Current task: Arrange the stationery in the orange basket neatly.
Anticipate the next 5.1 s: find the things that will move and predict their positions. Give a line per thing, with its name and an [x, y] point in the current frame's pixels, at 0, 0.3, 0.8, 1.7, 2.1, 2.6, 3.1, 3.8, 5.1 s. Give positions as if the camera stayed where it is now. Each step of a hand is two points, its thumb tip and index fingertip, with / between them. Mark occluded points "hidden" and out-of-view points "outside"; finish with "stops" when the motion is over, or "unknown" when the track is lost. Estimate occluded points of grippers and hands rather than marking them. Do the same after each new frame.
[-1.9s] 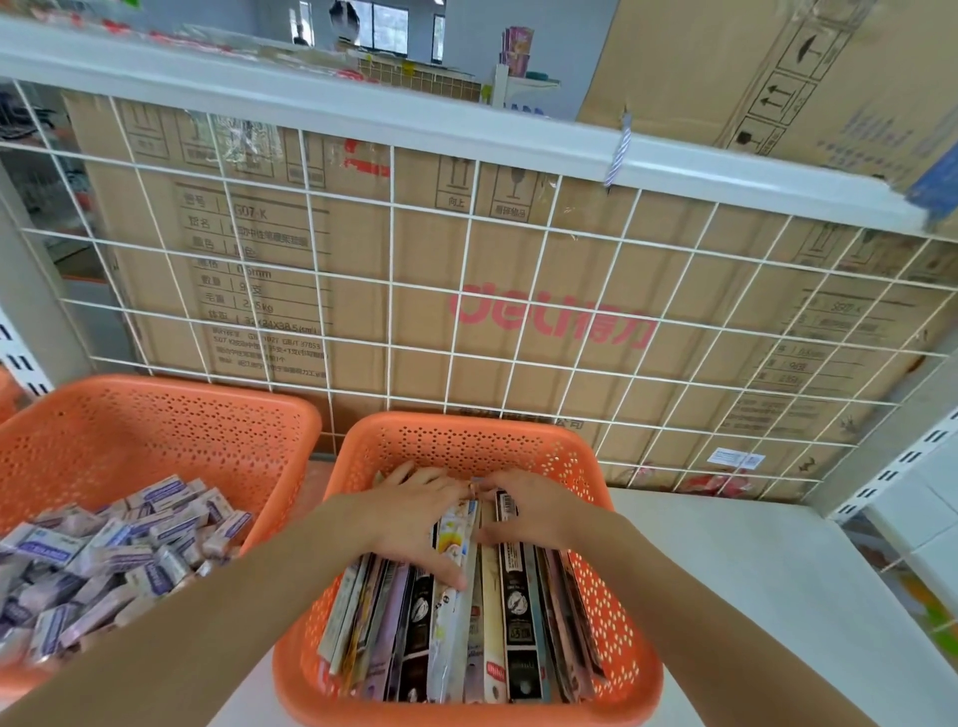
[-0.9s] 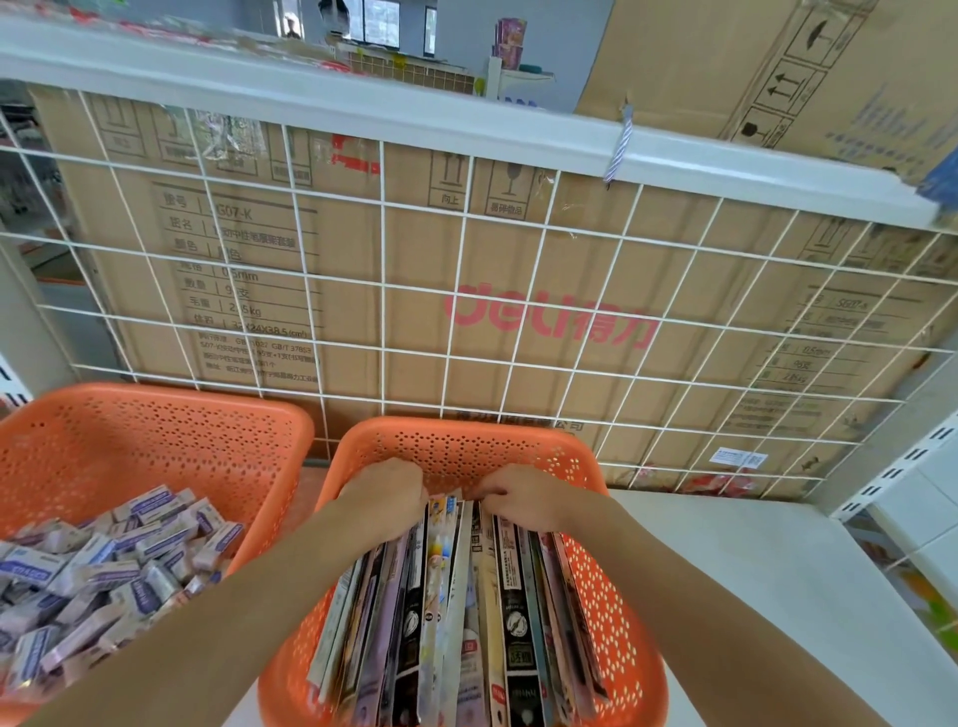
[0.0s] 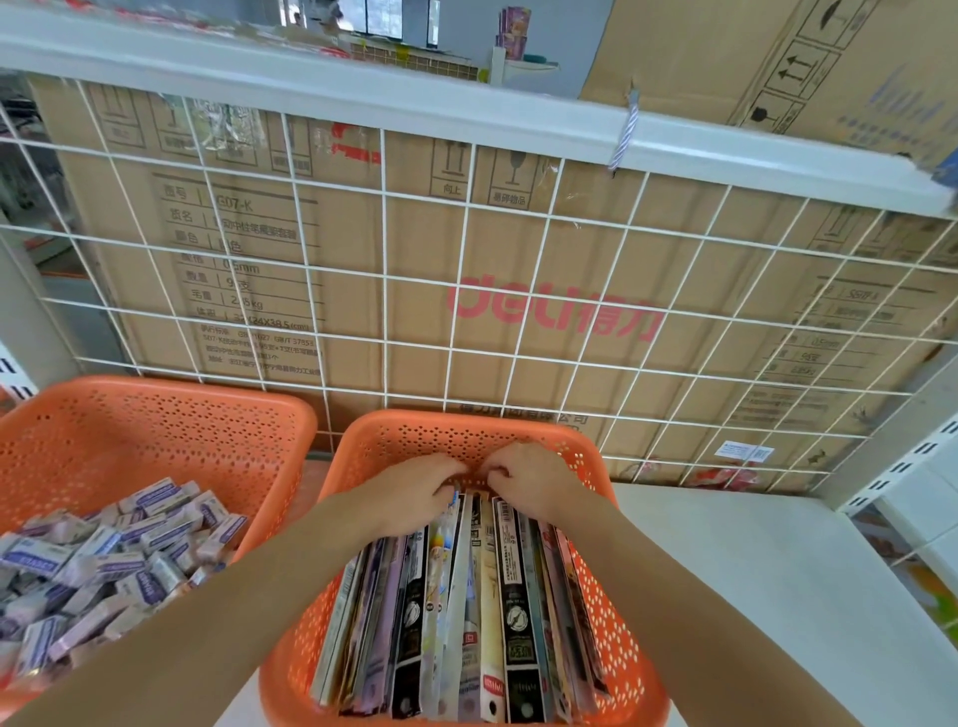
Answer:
bunch of flat stationery packets: [457, 609] [458, 608] [455, 609] [455, 606] [456, 604] [454, 605] [467, 602] [472, 594] [458, 600]
left hand: [455, 480]/[472, 463] [453, 495]/[469, 490] [433, 456]/[425, 481] [437, 464]/[423, 495] [485, 479]/[484, 502] [487, 484]/[498, 498] [476, 653]/[480, 530] [498, 649]/[500, 543] [436, 473]/[419, 492]
right hand: [492, 467]/[475, 475] [489, 481]/[470, 488] [477, 486]/[486, 509] [488, 433]/[489, 468] [492, 446]/[514, 475] [492, 458]/[517, 485] [487, 599]/[503, 509] [471, 623]/[512, 533] [492, 501]/[505, 502]

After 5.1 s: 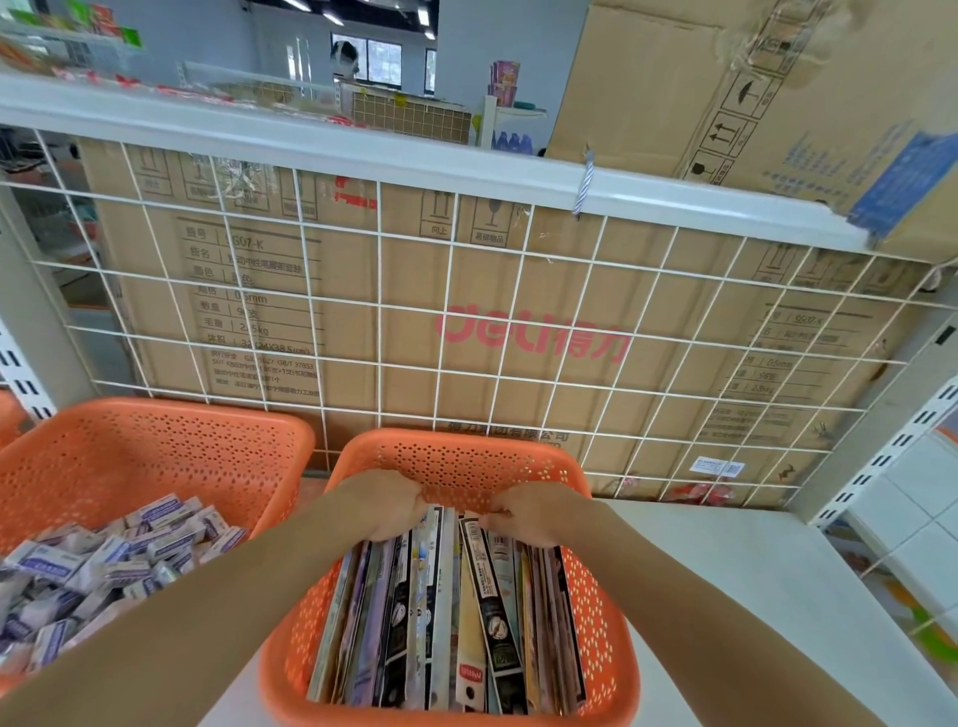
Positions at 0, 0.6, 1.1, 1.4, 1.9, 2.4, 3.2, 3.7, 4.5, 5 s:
bunch of flat stationery packets: [446, 612] [455, 607] [458, 605] [457, 605] [455, 606] [455, 606] [456, 582] stops
left hand: [426, 488]/[410, 507] [510, 628]/[486, 522] [523, 639]/[512, 526] [548, 671]/[548, 539] [525, 683]/[523, 539] [547, 687]/[531, 535] [389, 597]/[355, 435] [62, 649]/[54, 555] outside [102, 497]/[144, 475]
right hand: [478, 514]/[492, 516] [504, 610]/[523, 547] [519, 644]/[516, 534] [545, 580]/[529, 508] [540, 563]/[525, 494] [538, 560]/[525, 493] [562, 569]/[572, 526] [468, 633]/[507, 573] [94, 610]/[152, 515] [198, 487]/[201, 475]

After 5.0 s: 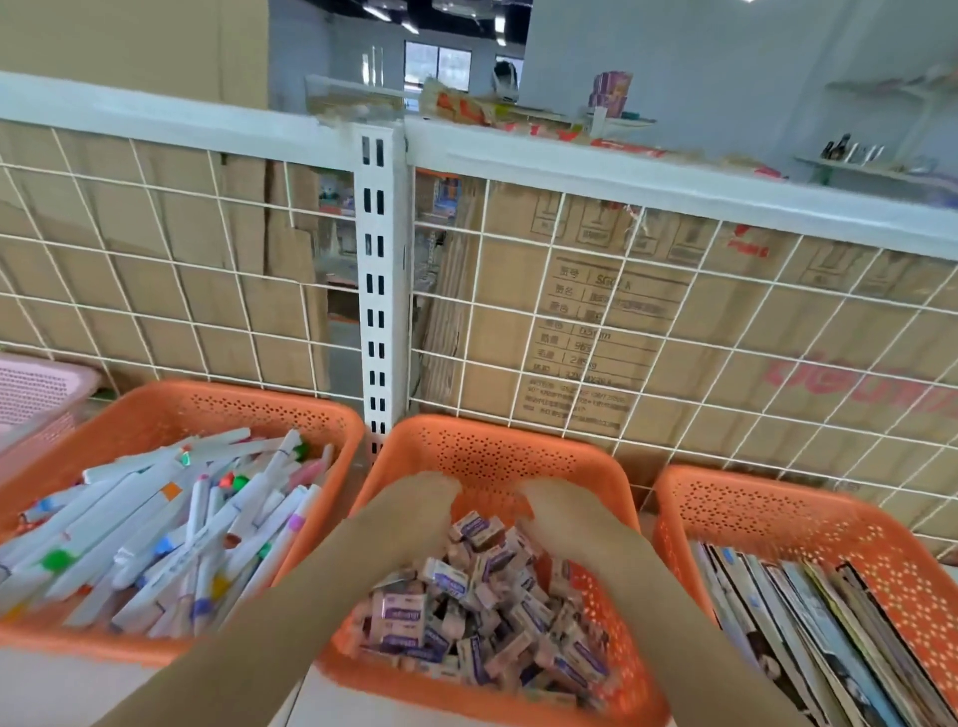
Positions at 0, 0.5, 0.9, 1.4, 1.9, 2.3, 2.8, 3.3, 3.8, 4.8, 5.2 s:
white and purple eraser: [467, 526] [469, 520] [463, 509] [477, 503] [478, 492] [440, 513] [439, 508] hidden hidden [441, 510] [441, 510]
white and purple eraser: [488, 534] [490, 522] [490, 509] [485, 483] [480, 472] [441, 496] [440, 494] stops
white and purple eraser: hidden hidden hidden hidden hidden hidden hidden hidden [448, 556] [489, 501] [480, 515]
white and purple eraser: hidden hidden hidden hidden hidden hidden hidden hidden [485, 559] [492, 485] [482, 502]
left hand: [441, 512]/[457, 491] [459, 537]/[452, 521] [458, 499]/[459, 489] [471, 497]/[473, 486] [467, 468]/[465, 459] [403, 441]/[430, 392] [403, 448]/[430, 405] [449, 490]/[469, 481] [454, 562]/[449, 543] [446, 457]/[457, 428] [430, 467]/[441, 418]
right hand: [522, 510]/[507, 495] [479, 538]/[498, 522] [484, 505]/[478, 492] [484, 492]/[475, 471] [479, 485]/[470, 467] [444, 503]/[448, 494] [444, 512]/[448, 483] [466, 524]/[467, 526] [496, 557]/[500, 548] [492, 507]/[496, 472] [484, 517]/[495, 491]

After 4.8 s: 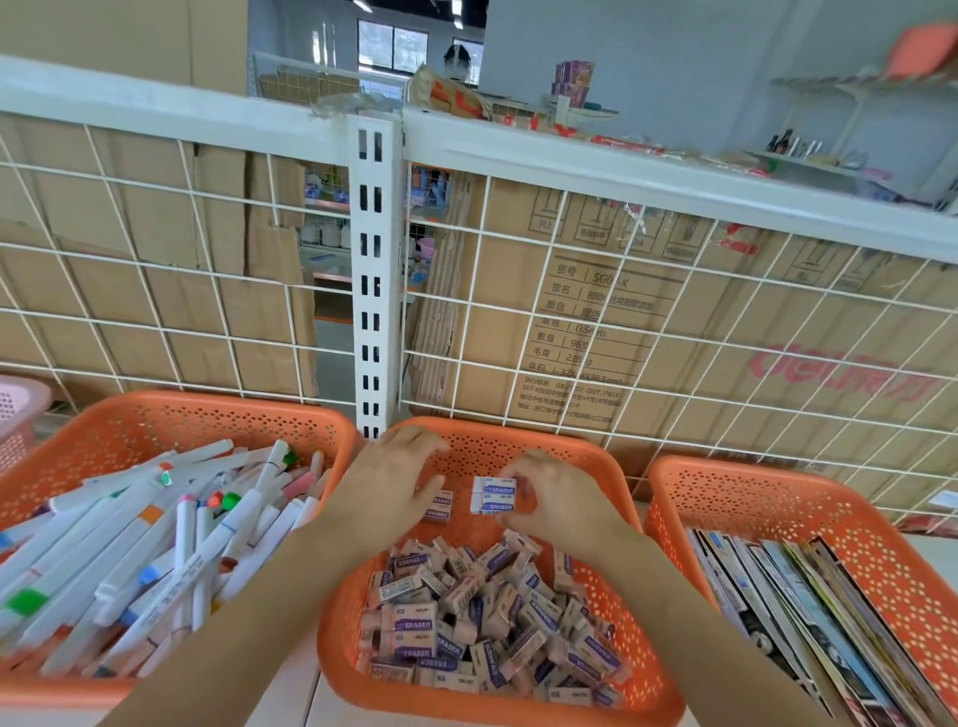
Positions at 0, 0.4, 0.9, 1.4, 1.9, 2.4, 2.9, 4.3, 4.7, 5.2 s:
white and purple eraser: [493, 504] [479, 517] [468, 517] stops
white and purple eraser: [494, 487] [480, 503] stops
white and purple eraser: hidden hidden hidden hidden [494, 530] [492, 492] [517, 482] [523, 497] [515, 502] [515, 506]
white and purple eraser: hidden hidden hidden hidden [536, 547] [517, 527] [523, 505] [528, 514] [522, 516] [520, 519]
left hand: [448, 462]/[457, 432] [430, 472]/[438, 421] [429, 481]/[438, 430] [496, 576]/[478, 569] [481, 535]/[479, 533] [480, 500]/[482, 491] [512, 502]/[512, 492] [516, 511]/[525, 478] [515, 509]/[530, 485] [507, 513]/[529, 485]
right hand: [494, 509]/[494, 473] [482, 517]/[490, 490] [468, 525]/[479, 485] [518, 524]/[511, 496] [535, 557]/[518, 539] [519, 534]/[525, 540] [517, 500]/[518, 484] [572, 491]/[564, 483] [565, 496]/[559, 490] [562, 499]/[556, 489]

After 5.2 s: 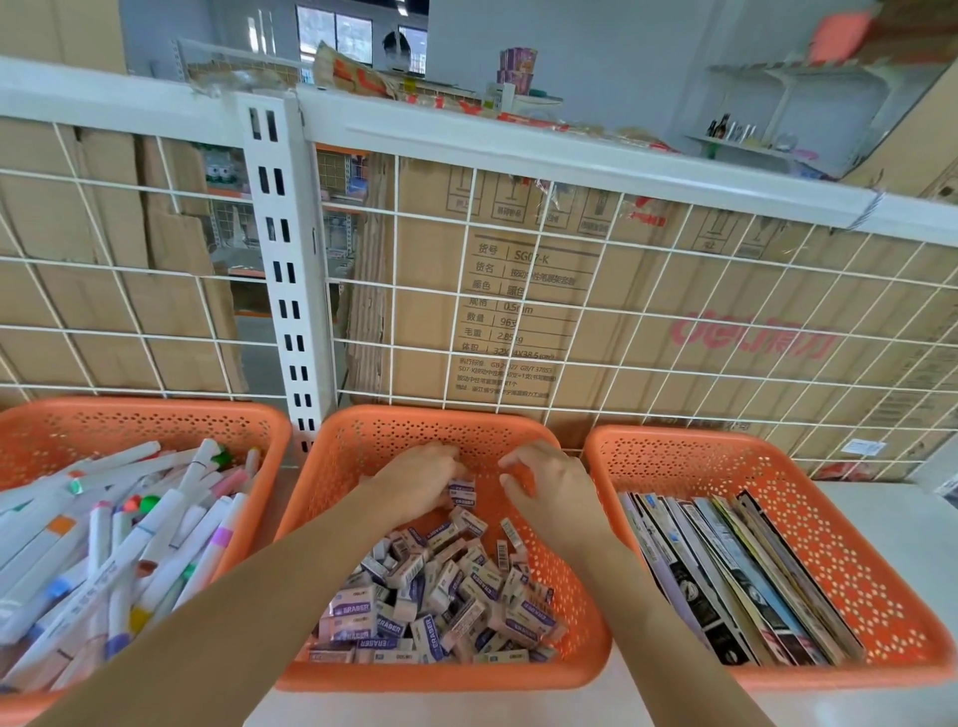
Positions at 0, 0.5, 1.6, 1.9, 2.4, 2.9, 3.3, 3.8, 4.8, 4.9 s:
white and purple eraser: hidden hidden [417, 466] [444, 448] [468, 442] [492, 479] [496, 493] hidden hidden hidden
white and purple eraser: hidden hidden [454, 530] [454, 464] [474, 457] [493, 493] [497, 505] stops
white and purple eraser: [512, 535] [512, 535] [512, 535] [512, 535] [512, 535] [512, 535] [512, 535] [512, 535] [491, 530] [490, 526]
left hand: [452, 494]/[474, 465] [462, 509]/[477, 502] [414, 482]/[411, 468] [444, 461]/[441, 455] [475, 477]/[472, 437] [486, 501]/[488, 476] [488, 505]/[494, 484] [491, 518]/[516, 502] [433, 486]/[443, 490] [425, 480]/[440, 487]
right hand: [501, 474]/[495, 466] [503, 472]/[498, 464] [455, 527]/[449, 517] [451, 470]/[448, 453] [476, 435]/[469, 448] [526, 444]/[526, 429] [522, 446]/[519, 433] [521, 455]/[512, 439] [497, 544]/[485, 522] [492, 513]/[483, 503]

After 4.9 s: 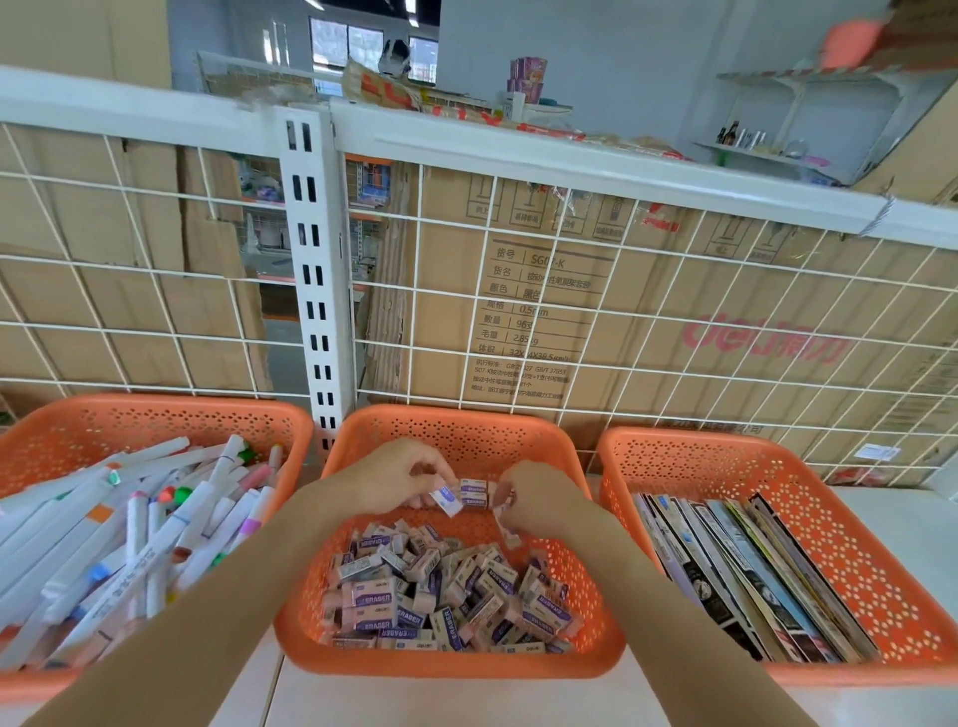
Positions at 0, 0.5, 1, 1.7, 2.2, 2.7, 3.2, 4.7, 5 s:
white and purple eraser: [446, 499] [453, 482] [434, 445] [427, 452] [396, 475] [392, 474] hidden hidden hidden
white and purple eraser: [506, 523] [453, 500] [443, 458] [430, 468] [394, 488] [389, 488] hidden hidden hidden
white and purple eraser: hidden hidden hidden hidden hidden hidden [395, 491] [449, 476] [450, 479]
white and purple eraser: hidden hidden hidden hidden hidden [396, 533] [430, 495] [458, 495] [456, 497]
left hand: [442, 477]/[457, 484] [464, 457]/[451, 450] [441, 427]/[434, 419] [422, 478]/[430, 433] [361, 444]/[377, 397] [369, 462]/[382, 433] [396, 488]/[413, 476] [456, 486]/[456, 468] [456, 493]/[458, 467]
right hand: [508, 510]/[498, 501] [457, 472]/[454, 472] [442, 434]/[440, 442] [423, 479]/[420, 443] [388, 493]/[401, 467] [378, 548]/[376, 533] [441, 496]/[434, 496] [452, 510]/[436, 466] [446, 516]/[434, 466]

